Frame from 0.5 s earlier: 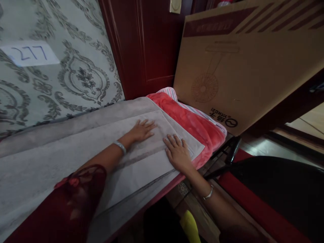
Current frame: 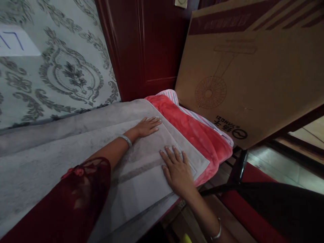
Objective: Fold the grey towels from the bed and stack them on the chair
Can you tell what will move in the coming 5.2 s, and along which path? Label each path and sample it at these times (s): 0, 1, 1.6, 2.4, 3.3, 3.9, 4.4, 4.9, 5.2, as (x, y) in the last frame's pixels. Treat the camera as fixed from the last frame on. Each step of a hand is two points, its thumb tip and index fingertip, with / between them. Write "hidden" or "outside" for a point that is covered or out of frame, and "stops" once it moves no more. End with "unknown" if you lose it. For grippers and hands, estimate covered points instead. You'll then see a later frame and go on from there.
folded grey striped towel: (63, 165) (63, 165) (63, 165) (63, 165) (80, 199) (72, 195) (72, 191) (69, 189) (66, 187)
left hand: (159, 130)/(162, 123) (137, 140)/(141, 131) (93, 164)/(98, 149) outside outside outside outside unknown
right hand: (164, 166)/(159, 152) (166, 165)/(161, 154) (166, 165)/(162, 154) (167, 168)/(164, 155) (165, 173)/(165, 156) (166, 169)/(164, 156) (166, 165)/(163, 153) (166, 164)/(164, 153) (111, 193)/(106, 176)

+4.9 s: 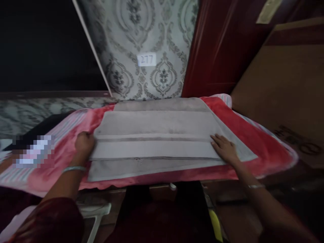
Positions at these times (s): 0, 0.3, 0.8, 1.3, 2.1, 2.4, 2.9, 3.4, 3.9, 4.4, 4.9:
right hand: (212, 141)/(210, 136) (176, 139)/(173, 132) (123, 143)/(118, 137) (119, 130)/(117, 125) (113, 122)/(110, 118) (105, 130)/(103, 126) (106, 124)/(105, 119) (128, 122)/(126, 117) (131, 121)/(129, 116) (140, 130)/(137, 126) (147, 117)/(145, 114)

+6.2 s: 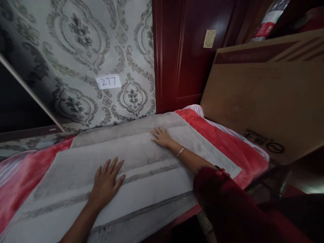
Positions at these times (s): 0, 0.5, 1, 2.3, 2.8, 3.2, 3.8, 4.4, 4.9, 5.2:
folded grey striped towel: (131, 167) (131, 167) (131, 167) (131, 167) (130, 173) (127, 174) (124, 172) (124, 172) (127, 180) (127, 180)
left hand: (121, 175)/(122, 162) (120, 175)/(122, 162) (123, 173)/(123, 161) (46, 216)/(49, 206) (145, 207)/(148, 193) (139, 205)/(147, 196) (136, 203)/(146, 197) (139, 211)/(144, 206) (146, 225)/(152, 201) (130, 213)/(136, 195)
right hand: (151, 139)/(150, 132) (171, 134)/(169, 128) (175, 132)/(176, 127) (183, 154)/(181, 146) (179, 194)/(174, 180) (182, 192)/(175, 185) (193, 184)/(184, 178) (212, 183)/(205, 176) (172, 204)/(164, 188) (167, 195)/(161, 183)

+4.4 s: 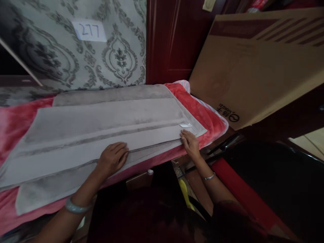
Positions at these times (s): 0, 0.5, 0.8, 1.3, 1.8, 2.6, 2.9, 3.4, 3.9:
folded grey striped towel: (111, 125) (115, 131) (114, 130) (115, 133) stops
left hand: (125, 153)/(129, 150) (131, 161)/(136, 148) (117, 152)/(123, 143) (114, 152)/(112, 139) (93, 160)/(89, 146) (19, 181)/(11, 174) (17, 179)/(16, 174) (76, 161)/(70, 150) (74, 162)/(67, 151)
right hand: (182, 137)/(178, 134) (151, 151)/(145, 141) (148, 144)/(143, 138) (131, 149)/(125, 138) (133, 149)/(126, 139) (133, 148)/(127, 139) (133, 148)/(127, 139) (133, 148)/(126, 138) (116, 153)/(110, 144)

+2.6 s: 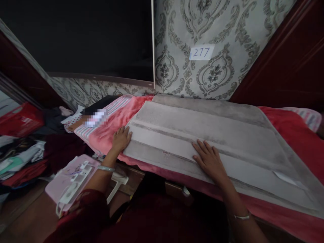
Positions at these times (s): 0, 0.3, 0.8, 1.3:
left hand: (130, 133)/(128, 127) (131, 132)/(130, 128) (154, 138)/(153, 129) (153, 138)/(151, 129)
right hand: (195, 155)/(192, 143) (195, 154)/(192, 143) (195, 154)/(193, 142) (180, 149)/(177, 139)

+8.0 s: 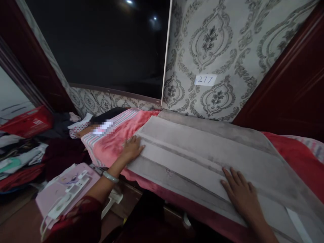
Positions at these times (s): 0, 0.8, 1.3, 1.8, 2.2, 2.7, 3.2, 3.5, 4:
left hand: (144, 146)/(141, 138) (155, 135)/(152, 128) (161, 128)/(159, 123) (162, 122)/(159, 118) (171, 130)/(167, 125) (181, 132)/(176, 126) (180, 125)/(176, 121) (181, 128)/(178, 123) (197, 142)/(193, 133)

